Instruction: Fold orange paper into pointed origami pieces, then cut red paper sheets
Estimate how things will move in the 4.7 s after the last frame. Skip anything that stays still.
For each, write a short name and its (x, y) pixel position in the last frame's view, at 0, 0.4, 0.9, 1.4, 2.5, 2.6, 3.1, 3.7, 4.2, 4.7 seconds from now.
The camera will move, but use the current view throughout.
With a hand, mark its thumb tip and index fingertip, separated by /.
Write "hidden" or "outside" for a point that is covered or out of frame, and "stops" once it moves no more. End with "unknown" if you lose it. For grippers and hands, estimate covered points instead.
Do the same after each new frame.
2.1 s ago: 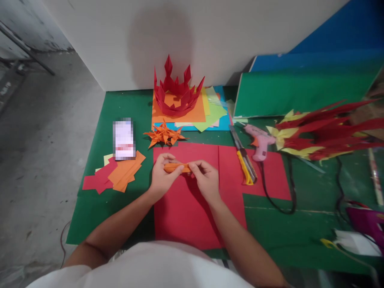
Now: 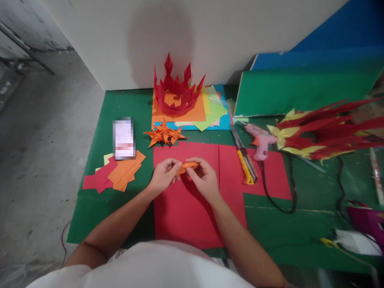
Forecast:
folded orange origami piece: (188, 166) (187, 167) (185, 168) (187, 164) (180, 164) (180, 164) (180, 164) (176, 163) (173, 163) (177, 162)
left hand: (183, 162)/(181, 169) (183, 163)/(180, 170) (186, 166)/(181, 170) (185, 163)/(179, 167) (179, 162)/(181, 159) (180, 163)/(181, 159) (181, 165)/(182, 160) (180, 164)/(179, 159) stops
right hand: (188, 167)/(187, 161) (186, 168)/(186, 164) (186, 168)/(187, 164) (187, 166)/(193, 161) (186, 170)/(183, 169) (186, 170)/(182, 169) (189, 170)/(187, 166) (186, 172)/(181, 165) (183, 174)/(178, 167) (181, 175)/(179, 163)

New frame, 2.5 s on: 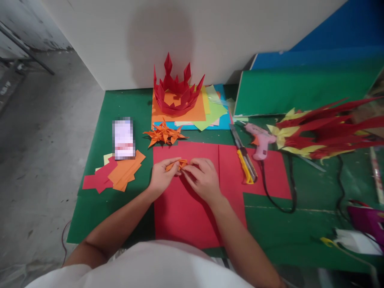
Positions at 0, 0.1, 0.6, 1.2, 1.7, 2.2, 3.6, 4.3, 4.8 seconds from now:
right hand: (186, 170)/(182, 169) (186, 170)/(182, 169) (189, 170)/(186, 166) (186, 172)/(181, 165) (183, 174)/(178, 166) (181, 175)/(179, 163) (183, 171)/(184, 165) (187, 170)/(188, 162) (187, 169)/(184, 165)

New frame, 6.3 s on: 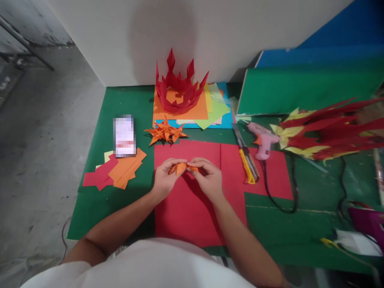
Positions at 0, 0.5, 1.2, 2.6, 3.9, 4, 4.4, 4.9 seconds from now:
left hand: (187, 169)/(184, 162) (189, 169)/(186, 162) (186, 166)/(178, 161) (185, 166)/(180, 157) (187, 167)/(175, 155) (186, 167)/(175, 155) (187, 170)/(177, 159) (186, 167)/(186, 163)

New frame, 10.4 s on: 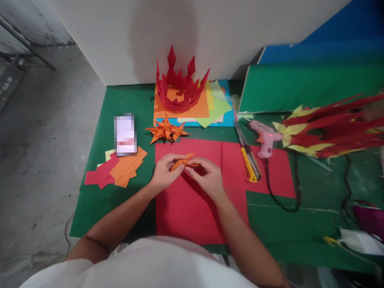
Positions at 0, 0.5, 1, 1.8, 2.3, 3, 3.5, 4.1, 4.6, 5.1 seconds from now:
left hand: (185, 165)/(186, 159) (187, 169)/(188, 159) (185, 168)/(187, 158) (185, 164)/(186, 158) (185, 164)/(186, 159) (186, 164)/(184, 158) (182, 163)/(185, 162) (187, 170)/(184, 167) (181, 168)/(183, 167) (181, 166)/(183, 162)
right hand: (188, 167)/(188, 165) (191, 164)/(190, 165) (187, 167)/(187, 164) (191, 165)/(189, 163) (194, 162)/(192, 163) (195, 161)/(191, 163) (193, 162)/(190, 163) (192, 164)/(188, 164) stops

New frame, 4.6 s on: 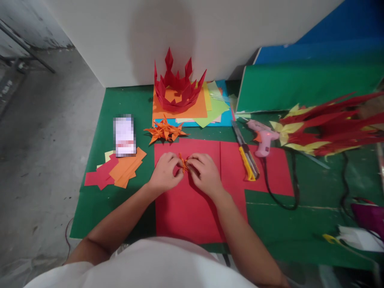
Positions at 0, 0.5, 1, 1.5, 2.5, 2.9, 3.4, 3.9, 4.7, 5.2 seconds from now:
folded orange origami piece: (184, 164) (184, 165) (185, 166) (186, 164) (185, 165) (185, 165) (175, 134) (180, 127) stops
yellow utility knife: (247, 162) (247, 162) (247, 162) (247, 162) (247, 162) (247, 162) (247, 162) (250, 164) (224, 159) (204, 165)
metal ruler: (245, 149) (245, 149) (245, 149) (245, 149) (245, 149) (245, 149) (245, 149) (247, 149) (227, 150) (212, 155)
small red paper sheet: (256, 168) (256, 168) (256, 168) (256, 168) (256, 168) (256, 168) (256, 168) (258, 169) (231, 169) (209, 168)
left hand: (180, 168)/(182, 167) (180, 166)/(182, 162) (180, 166)/(182, 165) (182, 165)/(181, 165) (181, 163)/(182, 166) (179, 160)/(183, 163) (173, 130)/(175, 134) (182, 123)/(185, 127) (215, 179)/(210, 149) (185, 170)/(195, 149)
right hand: (191, 166)/(185, 166) (191, 165)/(186, 165) (191, 165)/(186, 165) (190, 164)/(188, 165) (190, 163)/(188, 165) (192, 163)/(188, 160) (207, 159)/(208, 147) (218, 155)/(222, 143) (213, 159)/(219, 146) (205, 157)/(212, 149)

